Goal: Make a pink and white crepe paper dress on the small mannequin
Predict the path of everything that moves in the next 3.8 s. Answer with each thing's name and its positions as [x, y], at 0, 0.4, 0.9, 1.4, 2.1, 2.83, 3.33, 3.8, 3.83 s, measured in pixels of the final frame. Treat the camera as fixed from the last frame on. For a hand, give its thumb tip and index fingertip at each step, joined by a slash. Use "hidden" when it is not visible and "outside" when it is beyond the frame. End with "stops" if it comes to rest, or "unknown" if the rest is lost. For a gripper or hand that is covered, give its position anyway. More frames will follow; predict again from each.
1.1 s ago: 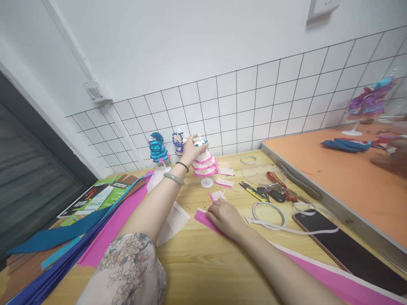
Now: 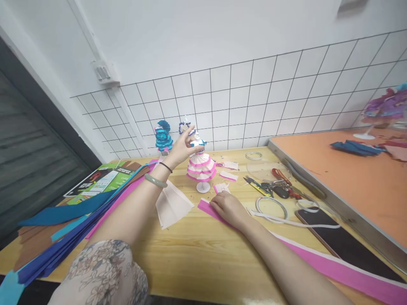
long pink crepe strip with white edge: [296, 250] [291, 226] [285, 219] [284, 220] [259, 229] [185, 223] [168, 217] [168, 203] [168, 203]
left hand: [203, 148]/[195, 126] [202, 148]/[196, 129] [196, 139]/[196, 131] [176, 155]/[179, 152] [192, 207]/[189, 192] [113, 207]/[112, 202] [97, 210]/[97, 206] unknown
right hand: [212, 202]/[212, 206] [212, 206]/[212, 207] [213, 207]/[212, 210] [213, 204]/[212, 208] [209, 212]/[205, 204] [209, 222]/[209, 220] [212, 214]/[211, 212] [224, 188]/[224, 181] [226, 186]/[226, 180]

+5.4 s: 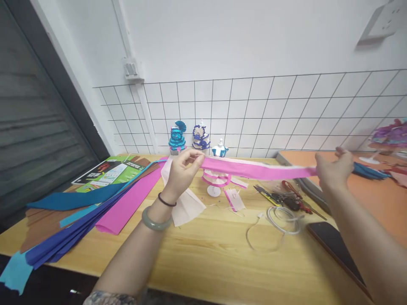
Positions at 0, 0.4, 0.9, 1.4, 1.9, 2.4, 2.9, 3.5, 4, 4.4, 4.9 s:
small mannequin with pink and white tiered dress: [217, 173] [217, 173] [217, 173] [217, 173] [219, 170] [225, 177] [211, 166] [211, 167] [205, 175] [207, 173] [219, 179]
long pink crepe strip with white edge: [261, 171] [253, 177] [247, 176] [254, 181] [250, 181] [255, 183] [249, 197] [232, 206] stops
left hand: [204, 158]/[205, 159] [229, 157]/[231, 158] [215, 148]/[216, 152] [223, 152]/[221, 154] [223, 159]/[214, 145] [229, 165]/[228, 152] [218, 153]/[210, 142] [220, 157]/[217, 146] [223, 161]/[222, 157] [225, 162]/[223, 158] [226, 166]/[227, 153]
right hand: [309, 151]/[335, 143] [233, 158]/[229, 159] [230, 157]/[230, 162] [238, 160]/[236, 164] [237, 161]/[239, 169] [241, 159]/[243, 166] [229, 176]/[237, 184] [228, 160]/[228, 156] [230, 161]/[227, 167] [231, 163]/[228, 166] [233, 171]/[230, 172]

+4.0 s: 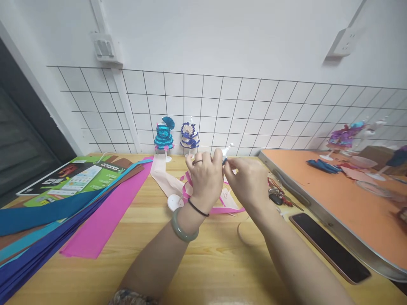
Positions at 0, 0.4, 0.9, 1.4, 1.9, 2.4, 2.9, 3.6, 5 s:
small mannequin with pink and white tiered dress: [202, 178] [205, 176] [218, 182] [218, 181] [209, 170] [216, 175] [216, 177] [218, 180] [217, 183]
left hand: [222, 162]/[220, 159] [224, 164]/[222, 160] [225, 168]/[226, 154] [228, 164]/[222, 147] [225, 164]/[229, 154] [225, 164]/[222, 150] [226, 164]/[224, 151] [228, 165]/[220, 151] [227, 163]/[216, 148]
right hand: [230, 163]/[226, 169] [232, 165]/[228, 168] [236, 174]/[232, 175] [245, 160]/[239, 160] [239, 161]/[233, 164] [237, 165]/[231, 167] [233, 164]/[229, 166] [237, 160]/[231, 162] [243, 159]/[240, 159]

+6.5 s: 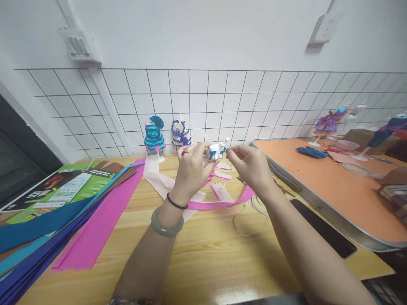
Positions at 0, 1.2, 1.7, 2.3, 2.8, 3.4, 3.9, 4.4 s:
small mannequin with pink and white tiered dress: [205, 169] [208, 173] [204, 174] [201, 172] [205, 177] [189, 165] [158, 147] [138, 146]
left hand: [216, 162]/[213, 147] [216, 162]/[213, 147] [212, 158]/[210, 147] [208, 159]/[206, 146] [211, 159]/[206, 145] [190, 144]/[179, 131] [158, 133]/[117, 113] [138, 128]/[81, 108]
right hand: [230, 153]/[226, 158] [231, 149]/[226, 152] [215, 156]/[213, 158] [215, 158]/[214, 161] [221, 156]/[220, 162] [217, 161]/[222, 164] [204, 171]/[213, 176] [208, 174]/[207, 172]

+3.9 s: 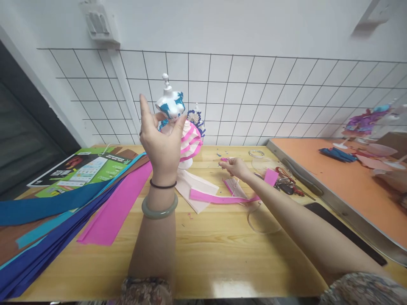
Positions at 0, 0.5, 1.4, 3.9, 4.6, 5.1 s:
small mannequin with pink and white tiered dress: [182, 134] [166, 131] [161, 132] [186, 141] [204, 155] [204, 159]
left hand: [184, 119]/[144, 93] [168, 110]/[112, 84] [166, 110]/[113, 82] [187, 124]/[160, 97] [208, 138]/[197, 122] [209, 144]/[201, 129]
right hand: [219, 164]/[229, 170] [222, 168]/[221, 166] [218, 160]/[218, 164] [170, 194]/[168, 195] [225, 180]/[222, 181] [220, 195]/[214, 192]

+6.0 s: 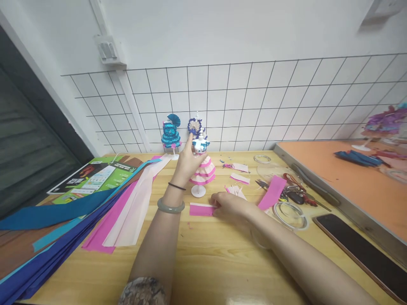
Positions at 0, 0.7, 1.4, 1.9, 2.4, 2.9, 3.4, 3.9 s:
long pink crepe strip with white edge: [245, 210] [238, 216] [250, 183] [252, 182] [242, 164] [225, 162] [219, 161] [222, 169]
left hand: [207, 154]/[193, 133] [209, 158]/[196, 131] [237, 151]/[209, 122] [238, 153]/[231, 160] [212, 148]/[210, 152] [197, 152]/[194, 154] [195, 150]/[191, 153] [196, 151]/[189, 145]
right hand: [218, 214]/[214, 209] [213, 211]/[213, 212] [245, 161]/[244, 165] [244, 166]/[237, 163] [244, 160]/[242, 165] [226, 158]/[229, 162] [221, 153]/[223, 153] [217, 162]/[218, 167]

